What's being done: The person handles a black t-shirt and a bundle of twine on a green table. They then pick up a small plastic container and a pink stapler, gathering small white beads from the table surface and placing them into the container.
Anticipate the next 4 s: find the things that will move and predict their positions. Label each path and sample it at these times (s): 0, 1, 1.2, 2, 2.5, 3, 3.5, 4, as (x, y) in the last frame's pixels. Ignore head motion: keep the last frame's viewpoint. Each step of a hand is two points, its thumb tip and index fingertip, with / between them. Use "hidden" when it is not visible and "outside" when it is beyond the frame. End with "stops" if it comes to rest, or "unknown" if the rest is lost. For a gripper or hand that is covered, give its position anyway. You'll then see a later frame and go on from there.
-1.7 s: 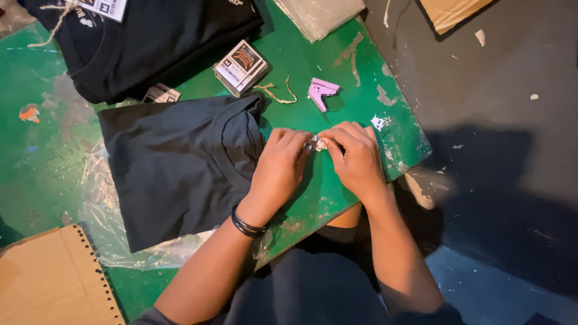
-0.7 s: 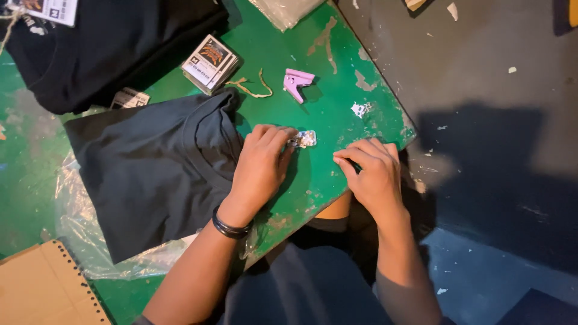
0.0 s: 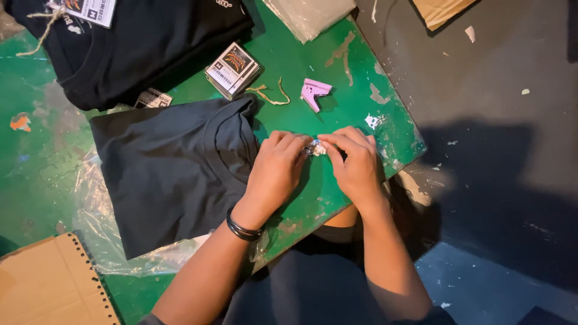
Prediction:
small pink stapler-like punch: (313, 92) (332, 88) (354, 119) (305, 129) (310, 135) (319, 140) stops
left hand: (304, 157)/(310, 144) (304, 159)/(311, 140) (308, 157)/(311, 132) (301, 141)/(294, 125) (305, 145)/(300, 130) (312, 148)/(308, 134) stops
right hand: (323, 143)/(320, 139) (331, 102)/(337, 78) (366, 124)/(355, 116) (323, 154)/(325, 134) (321, 148)/(327, 134) (325, 147)/(332, 136) stops

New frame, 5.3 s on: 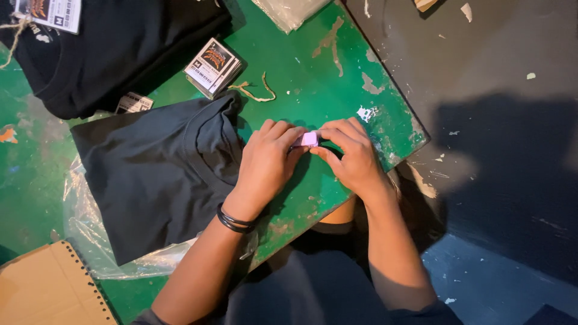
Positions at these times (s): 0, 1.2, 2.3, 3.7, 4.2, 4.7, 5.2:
left hand: (304, 151)/(303, 135) (304, 155)/(306, 119) (298, 147)/(304, 123) (307, 152)/(304, 120) (302, 145)/(309, 133) (304, 150)/(306, 124) (310, 153)/(312, 121)
right hand: (312, 148)/(317, 137) (314, 147)/(318, 135) (316, 145)/(317, 136) (321, 145)/(323, 138) (322, 137)/(321, 136) (326, 144)/(327, 138) (319, 150)/(325, 143)

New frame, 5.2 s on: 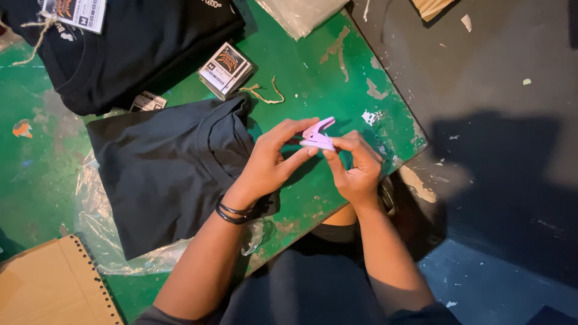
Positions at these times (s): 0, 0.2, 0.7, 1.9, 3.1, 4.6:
small pink stapler-like punch: (318, 136) (324, 142) (321, 139) (320, 144) (317, 154) (320, 143)
left hand: (316, 152)/(318, 121) (319, 156)/(324, 125) (319, 155)/(325, 131) (317, 156)/(319, 128) (315, 159)/(324, 138) (315, 156)/(318, 131)
right hand: (324, 148)/(331, 142) (324, 151)/(332, 142) (316, 153)/(328, 137) (320, 152)/(338, 126) (311, 159)/(323, 137) (317, 154)/(330, 124)

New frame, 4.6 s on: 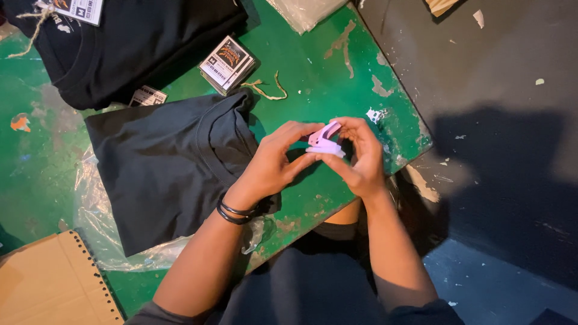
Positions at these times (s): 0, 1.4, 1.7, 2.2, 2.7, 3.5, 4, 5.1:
right hand: (321, 153)/(335, 122) (318, 162)/(332, 120) (319, 156)/(325, 116) (320, 152)/(329, 116) (315, 160)/(334, 126) (318, 161)/(333, 134) (316, 163)/(336, 126) (315, 165)/(335, 124)

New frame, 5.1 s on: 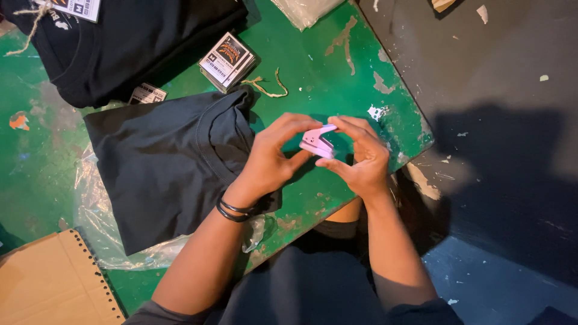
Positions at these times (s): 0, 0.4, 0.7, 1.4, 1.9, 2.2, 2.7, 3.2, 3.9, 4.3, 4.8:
small pink stapler-like punch: (317, 142) (320, 138) (328, 146) (354, 123) (362, 131) (399, 108) (394, 111) (229, 154) (231, 31) outside outside
left hand: (318, 151)/(322, 127) (321, 152)/(322, 124) (325, 156)/(329, 131) (347, 137)/(347, 113) (357, 150)/(361, 119) (375, 126)/(397, 105) (378, 123)/(390, 107) (224, 169)/(220, 152) (222, 57)/(203, 4) (270, 21)/outside outside
right hand: (316, 162)/(336, 120) (318, 152)/(331, 141) (331, 162)/(338, 153) (398, 172)/(402, 150) (388, 122)/(394, 114) (420, 129)/(425, 124) (400, 129)/(404, 122) (244, 172)/(235, 141) (244, 57)/(240, 17) outside outside

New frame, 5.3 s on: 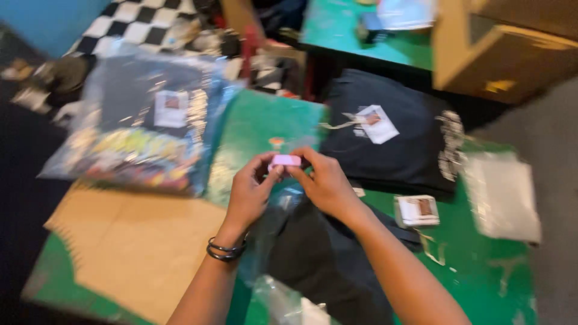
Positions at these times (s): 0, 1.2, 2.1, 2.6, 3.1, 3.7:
small pink stapler-like punch: (285, 162) (370, 264) outside stops
left hand: (280, 167)/(279, 154) (241, 195)/(234, 177) outside (405, 324)/(420, 299) (335, 269)/(341, 235) (326, 262)/(324, 228)
right hand: (289, 173)/(289, 155) (373, 274)/(381, 264) outside (418, 324)/(444, 304) (345, 281)/(357, 250) (353, 276)/(380, 247)

